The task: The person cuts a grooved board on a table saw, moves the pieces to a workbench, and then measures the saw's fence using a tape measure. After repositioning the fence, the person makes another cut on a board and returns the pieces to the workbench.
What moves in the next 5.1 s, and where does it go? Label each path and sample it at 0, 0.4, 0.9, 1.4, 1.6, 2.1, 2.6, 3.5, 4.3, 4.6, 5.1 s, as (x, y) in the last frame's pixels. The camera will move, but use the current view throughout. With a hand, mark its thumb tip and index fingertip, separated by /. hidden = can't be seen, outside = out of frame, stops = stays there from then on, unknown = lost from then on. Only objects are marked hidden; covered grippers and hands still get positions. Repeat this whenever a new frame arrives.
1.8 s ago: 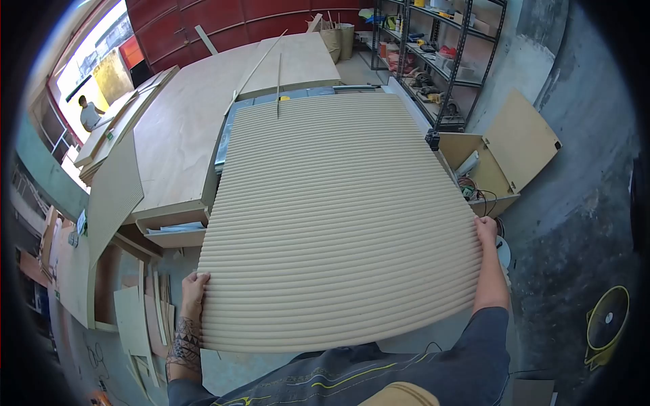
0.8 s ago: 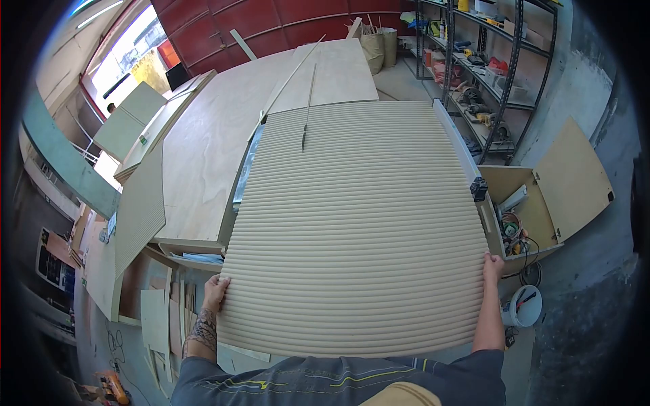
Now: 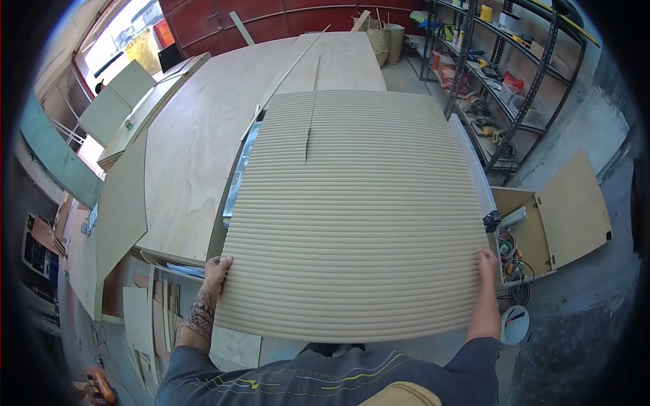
large grooved board: (357, 203) (355, 190) (363, 193) (360, 190) (358, 176) (354, 146) (368, 146) (370, 118) stops
left hand: (231, 258)/(227, 259) (236, 238)/(235, 245) (247, 282)/(232, 249) (249, 295)/(262, 267) (250, 277)/(265, 245) (261, 229)/(274, 200) (265, 230)/(262, 206) (277, 168)/(273, 153) (258, 243)/(271, 247) (264, 243)/(276, 247) (268, 159)/(272, 163)
right hand: (479, 249)/(480, 253) (378, 327)/(386, 293) (390, 302)/(385, 281) (389, 294)/(382, 273) (387, 272)/(381, 250) (373, 232)/(378, 202) (365, 228)/(378, 201) unknown

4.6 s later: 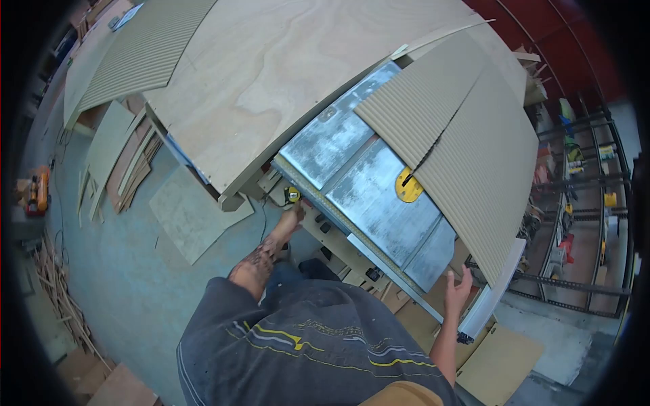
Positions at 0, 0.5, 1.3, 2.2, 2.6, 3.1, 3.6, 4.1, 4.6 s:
narrow grooved board piece: (425, 96) (433, 94) (387, 163) (183, 368) (154, 385) outside outside outside outside
left hand: (299, 202)/(306, 210) (385, 133)/(381, 135) (228, 192)/(238, 170) outside/(216, 405) outside outside outside outside outside
right hand: (451, 274)/(464, 265) (397, 323)/(404, 318) (435, 224)/(412, 214) (145, 365)/(144, 349) (109, 366)/(112, 364) outside outside outside outside

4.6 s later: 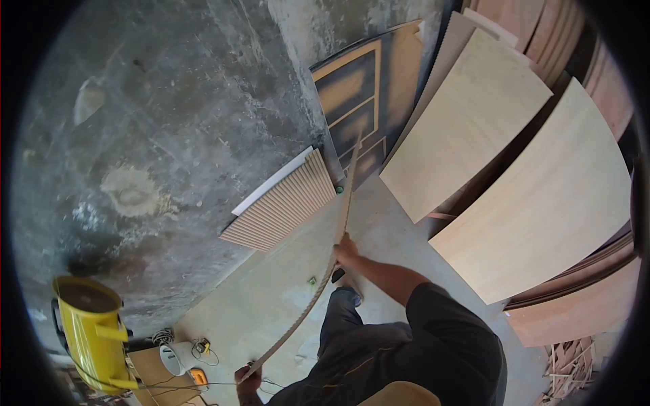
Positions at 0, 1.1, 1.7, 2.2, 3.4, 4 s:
narrow grooved board piece: (327, 274) (329, 202) (323, 209) (323, 209) (323, 209) hidden
left hand: (257, 368)/(256, 372) (264, 239)/(268, 239) (313, 311)/(310, 314) outside outside outside
right hand: (337, 247)/(343, 238) (348, 155)/(353, 156) (406, 241)/(411, 244) (331, 298)/(331, 293) outside outside

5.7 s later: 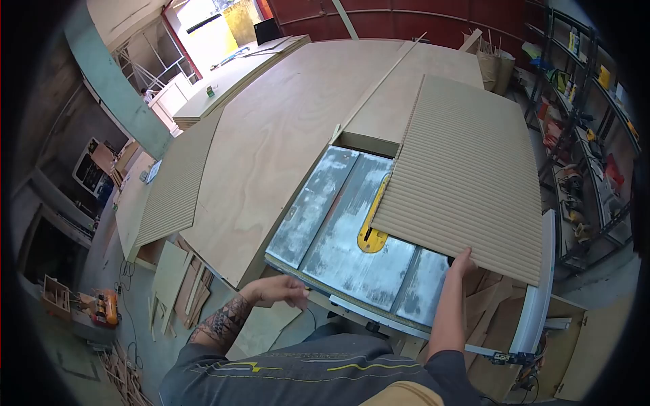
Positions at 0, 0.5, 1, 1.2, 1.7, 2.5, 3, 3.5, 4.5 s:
large grooved board: (467, 173) (456, 162) (454, 162) (459, 163) (456, 164) (361, 184) (243, 199) (240, 193) (268, 194)
long thin wood strip: (376, 85) (366, 83) (365, 90) (364, 88) (344, 79) stops
left hand: (307, 291)/(305, 300) (337, 140)/(333, 129) (331, 130)/(331, 125) (328, 133)/(327, 127) (345, 188)/(347, 185) (295, 214)/(302, 215) (212, 245)/(217, 243) (214, 253)/(220, 252) (391, 292)/(387, 291)
right hand: (471, 245)/(472, 257) (477, 247)/(472, 264) (478, 251)/(470, 265) (477, 251)/(472, 265) (487, 240)/(492, 238) (424, 290)/(427, 282) (332, 239)/(338, 229) (291, 206)/(299, 204) (439, 326)/(432, 312)

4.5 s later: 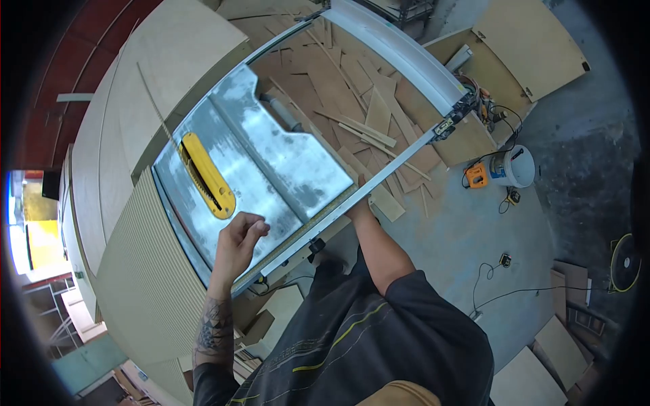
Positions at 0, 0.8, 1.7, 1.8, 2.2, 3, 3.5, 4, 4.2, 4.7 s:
metal table saw fence: (401, 51) (400, 47) (371, 53) (355, 59) (321, 67) (236, 160) (266, 135) (279, 118) (287, 111) (342, 77)
left hand: (261, 224)/(263, 225) (437, 62)/(434, 70) (406, 71)/(397, 60) (384, 73)/(382, 71) (338, 90)/(349, 86) (251, 187)/(263, 184) (263, 158)/(268, 152) (283, 147)/(289, 141) (295, 142)/(297, 138) (358, 102)/(334, 104)
right hand: (361, 174)/(341, 173) (442, 144)/(447, 144) (484, 156)/(475, 149) (487, 138)/(474, 123) (413, 155)/(415, 134) (310, 262)/(306, 239) (363, 200)/(347, 199) (362, 205)/(356, 197) (388, 184)/(371, 186) (437, 142)/(421, 145)

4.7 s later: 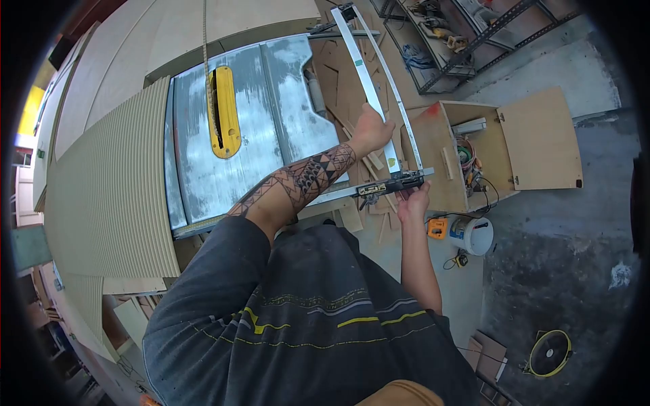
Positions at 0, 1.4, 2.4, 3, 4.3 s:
metal table saw fence: (378, 93) (399, 92) stops
yellow and black tape measure: hidden (214, 246) (242, 264) (266, 224) (212, 179)
left hand: (389, 121)/(368, 112) (229, 240)/(222, 243) (236, 264)/(243, 254) (275, 233)/(275, 220) (228, 180)/(225, 150)
right hand: (428, 180)/(414, 177) (367, 209)/(361, 207) (301, 212)/(288, 216) (366, 182)/(368, 183) (240, 181)/(239, 179)

